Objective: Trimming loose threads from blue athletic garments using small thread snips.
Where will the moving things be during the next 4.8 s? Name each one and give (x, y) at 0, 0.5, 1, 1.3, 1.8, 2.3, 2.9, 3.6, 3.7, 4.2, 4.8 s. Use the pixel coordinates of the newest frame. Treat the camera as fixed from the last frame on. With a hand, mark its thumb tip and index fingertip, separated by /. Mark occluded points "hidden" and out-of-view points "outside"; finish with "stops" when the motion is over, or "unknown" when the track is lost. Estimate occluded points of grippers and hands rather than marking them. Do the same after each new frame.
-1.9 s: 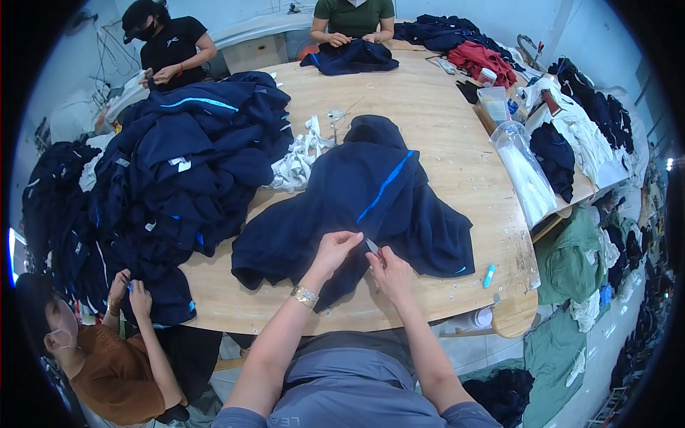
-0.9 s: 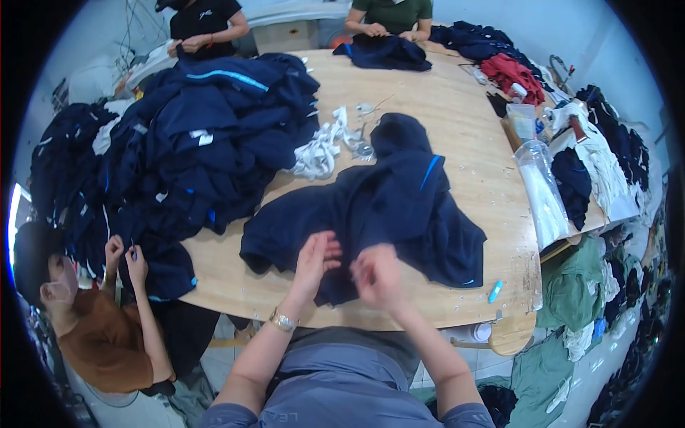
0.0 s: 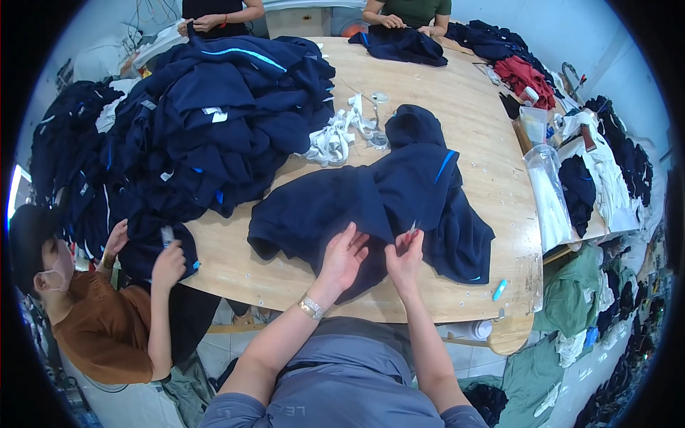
red-handled thread snips: (410, 234) (383, 219) (376, 234) (389, 231) (362, 240) (368, 239) (366, 238) (363, 236) (369, 233) (368, 227) (383, 225)
left hand: (352, 226)/(356, 230) (334, 228)/(333, 228) (348, 240)/(353, 233) (341, 232)/(351, 234) (342, 236)/(352, 233) (341, 233)/(350, 230) (344, 237)/(351, 235) (343, 238)/(351, 235) (342, 236)/(351, 232) (339, 234)/(348, 229) (333, 226)/(342, 238)
right hand: (391, 241)/(404, 239) (364, 228)/(376, 225) (357, 239)/(373, 237) (372, 238)/(384, 243) (359, 249)/(373, 249) (362, 248)/(379, 250) (360, 247)/(376, 249) (358, 244)/(374, 246) (361, 243)/(377, 245) (357, 239)/(370, 240) (365, 228)/(366, 235)

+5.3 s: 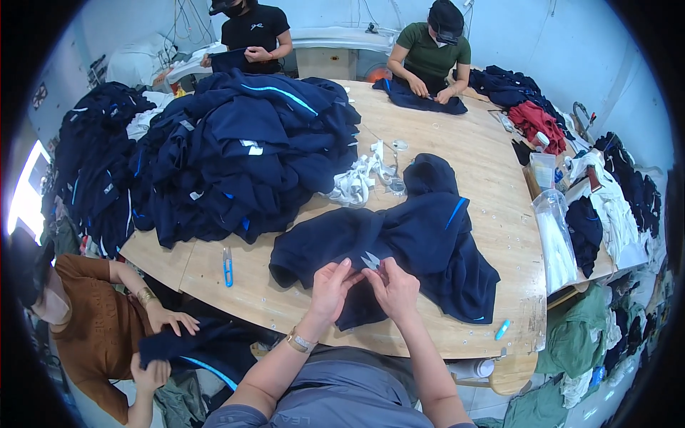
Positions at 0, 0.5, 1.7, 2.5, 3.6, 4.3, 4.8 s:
navy athletic garment with blue stripes: (398, 234) (398, 234) (395, 236) (395, 237) (394, 237) (397, 250) (386, 250)
red-handled thread snips: (375, 264) (380, 267) (371, 267) (406, 252) (406, 266) (422, 287) (435, 294)
left hand: (345, 260)/(356, 264) (348, 263)/(360, 265) (348, 264)/(361, 265) (356, 274)/(354, 263) (352, 262)/(350, 259) (390, 294)/(394, 297) (329, 256)/(333, 252)
right hand: (365, 270)/(383, 273) (368, 272)/(383, 275) (363, 273)/(381, 276) (380, 265)/(392, 262) (376, 276)/(392, 270) (400, 305)/(412, 301) (406, 301)/(420, 303)

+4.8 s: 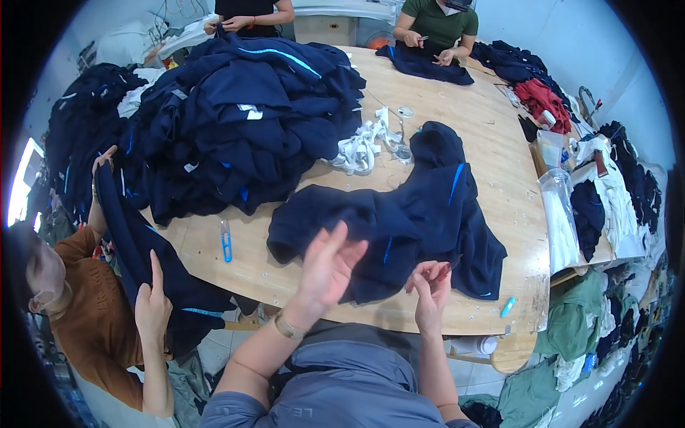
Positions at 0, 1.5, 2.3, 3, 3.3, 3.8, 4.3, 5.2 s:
red-handled thread snips: (446, 267) (383, 258) (376, 257) (385, 256) (393, 256) (406, 240) (374, 256) (373, 261)
left hand: (337, 226)/(342, 222) (360, 256)/(358, 240) (356, 253)/(354, 239) (340, 239)/(338, 231) (343, 239)/(342, 233) (339, 239)/(336, 234) (337, 241)/(334, 235) (327, 238)/(326, 236)
right hand: (417, 274)/(431, 276) (374, 266)/(392, 269) (368, 267)/(388, 268) (375, 264)/(394, 266) (368, 261)/(380, 265) (397, 248)/(392, 255) (366, 261)/(381, 260) (365, 267)/(382, 265)

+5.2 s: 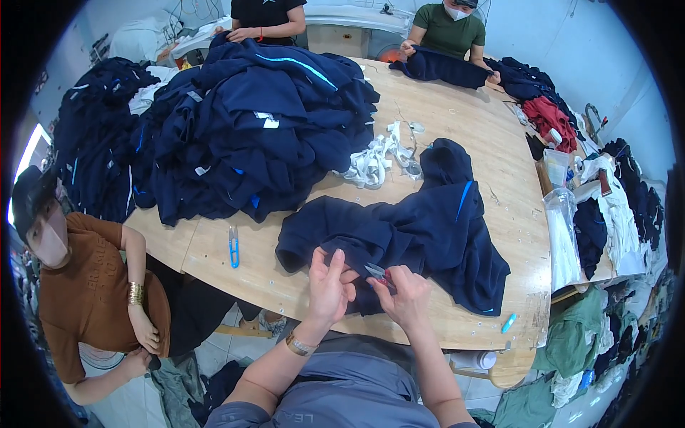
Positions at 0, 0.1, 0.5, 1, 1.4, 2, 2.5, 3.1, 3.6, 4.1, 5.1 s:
navy athletic garment with blue stripes: (409, 229) (409, 229) (410, 229) (410, 229) (408, 227) (401, 235) (406, 232) (402, 237) (398, 248) (402, 246) (403, 253)
red-handled thread snips: (381, 275) (380, 274) (385, 271) (389, 266) (396, 241) (442, 236) (433, 242) (466, 254) (515, 291) (453, 222) (459, 278)
left hand: (338, 251)/(336, 249) (339, 252)/(338, 250) (340, 251)/(341, 251) (344, 252)/(344, 250) (340, 252)/(342, 251) (289, 227)/(285, 220) (384, 281)/(379, 264) (380, 295)/(380, 292) (299, 244)/(285, 238) (230, 225)/(223, 210) (336, 223)/(331, 218)
right hand: (372, 281)/(389, 280) (371, 280)/(388, 279) (374, 278)/(388, 280) (378, 272)/(390, 276) (374, 252)/(393, 242) (417, 251)/(432, 244) (410, 254)/(423, 250) (450, 262)/(454, 253) (517, 284)/(520, 288) (435, 229)/(451, 230) (445, 273)/(450, 286)

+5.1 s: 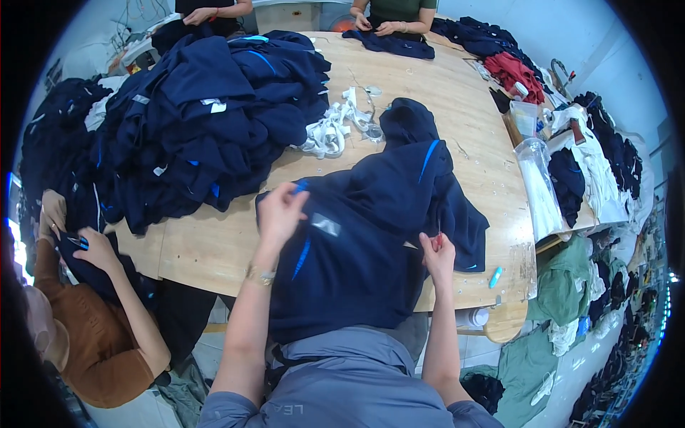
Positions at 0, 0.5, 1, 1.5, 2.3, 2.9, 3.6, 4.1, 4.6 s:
navy athletic garment with blue stripes: (375, 219) (372, 212) (363, 206) stops
red-handled thread snips: (438, 238) (416, 240) (370, 233) (362, 239) (355, 251) stops
left hand: (301, 198)/(295, 194) (355, 222)/(348, 216) (286, 223)/(289, 225) (290, 237)/(304, 231) (307, 238)/(325, 240) (304, 243)/(320, 246) (302, 240)/(322, 240) stops
right hand: (422, 234)/(429, 248) (396, 238)/(407, 253) (346, 248)/(361, 247) (344, 247)/(356, 252) (343, 256)/(360, 261) (336, 262)/(357, 264) (341, 258)/(361, 262) stops

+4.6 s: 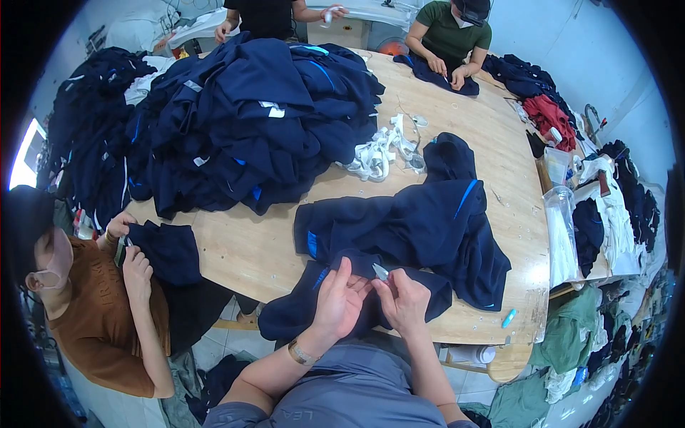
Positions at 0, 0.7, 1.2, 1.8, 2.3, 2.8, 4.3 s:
red-handled thread snips: (384, 275) (400, 273) (428, 256) (422, 267) (397, 281) (401, 278) (429, 248)
left hand: (340, 260)/(362, 260) (355, 267)/(364, 263) (367, 266)/(368, 263) (369, 258)/(374, 269) (368, 258)/(376, 268) (369, 257)/(376, 271) (366, 243)/(354, 258)
right hand: (375, 281)/(390, 283) (383, 268)/(395, 268) (399, 265)/(412, 267) (408, 265)/(416, 271) (386, 289)/(404, 289) (390, 288)/(411, 287) (397, 262)/(415, 260)

